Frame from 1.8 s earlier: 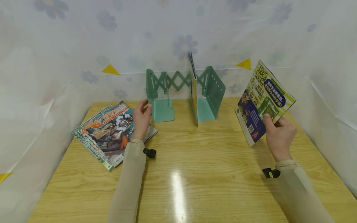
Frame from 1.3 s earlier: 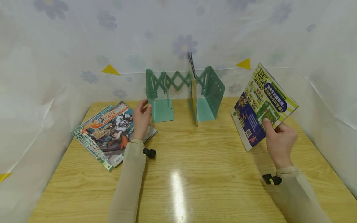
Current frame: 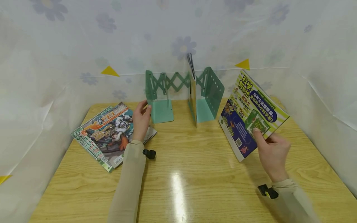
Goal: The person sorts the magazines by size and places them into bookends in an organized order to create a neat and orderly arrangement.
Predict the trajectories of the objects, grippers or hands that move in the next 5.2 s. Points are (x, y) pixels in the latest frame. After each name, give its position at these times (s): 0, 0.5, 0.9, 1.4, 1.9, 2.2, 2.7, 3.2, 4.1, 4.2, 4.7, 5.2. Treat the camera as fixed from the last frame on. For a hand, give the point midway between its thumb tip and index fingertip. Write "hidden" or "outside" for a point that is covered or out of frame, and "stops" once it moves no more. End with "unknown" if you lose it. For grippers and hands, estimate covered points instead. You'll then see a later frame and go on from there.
yellow-green and navy science magazine: (249, 115) (242, 116) (237, 114) (233, 112) (228, 109) (226, 107) (223, 104) (219, 102) (217, 97) (216, 96) (213, 94) (211, 92)
right hand: (256, 129) (250, 129) (246, 128) (241, 124) (236, 121) (235, 119) (231, 115) (226, 112) (223, 108) (222, 108) (218, 104) (215, 103)

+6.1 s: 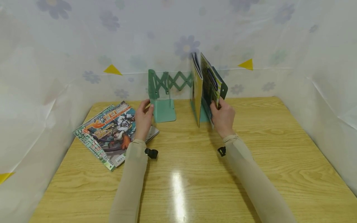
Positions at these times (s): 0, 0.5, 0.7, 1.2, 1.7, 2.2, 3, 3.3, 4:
yellow-green and navy science magazine: (209, 89) (204, 89) (203, 89) (198, 89) stops
right hand: (214, 102) (210, 99) (209, 98) (204, 99) (202, 100) stops

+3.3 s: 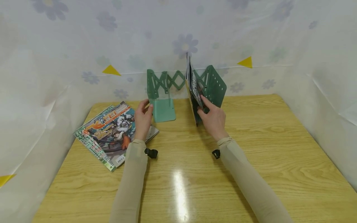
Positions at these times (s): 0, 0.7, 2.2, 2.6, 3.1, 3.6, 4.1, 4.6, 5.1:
left hand: (153, 101) (153, 101) (139, 104) (138, 103) (130, 108) (121, 111) (103, 120) (93, 129) (93, 131)
right hand: (201, 101) (201, 101) (222, 92) (222, 92) (222, 93) stops

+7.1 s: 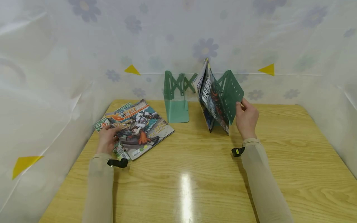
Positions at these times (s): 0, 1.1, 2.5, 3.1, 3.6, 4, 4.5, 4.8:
comic magazine with orange title: (140, 127) (139, 130) (139, 122) (142, 121) (144, 122) (146, 123) (150, 125) (155, 125)
left hand: (116, 125) (120, 125) (126, 113) (130, 116) (133, 124) (135, 130) (141, 135) (145, 137)

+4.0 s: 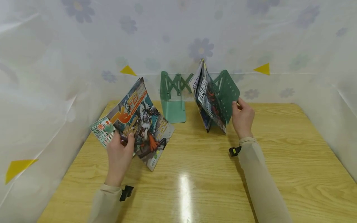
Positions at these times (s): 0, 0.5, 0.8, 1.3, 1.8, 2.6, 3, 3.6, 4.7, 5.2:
comic magazine with orange title: (142, 124) (146, 126) (151, 126) (158, 124) (166, 120) (172, 112) (174, 108) (176, 102) (179, 97) (179, 94)
left hand: (131, 132) (138, 137) (141, 138) (150, 135) (158, 131) (165, 119) (169, 114) (172, 109) (174, 101) (176, 99)

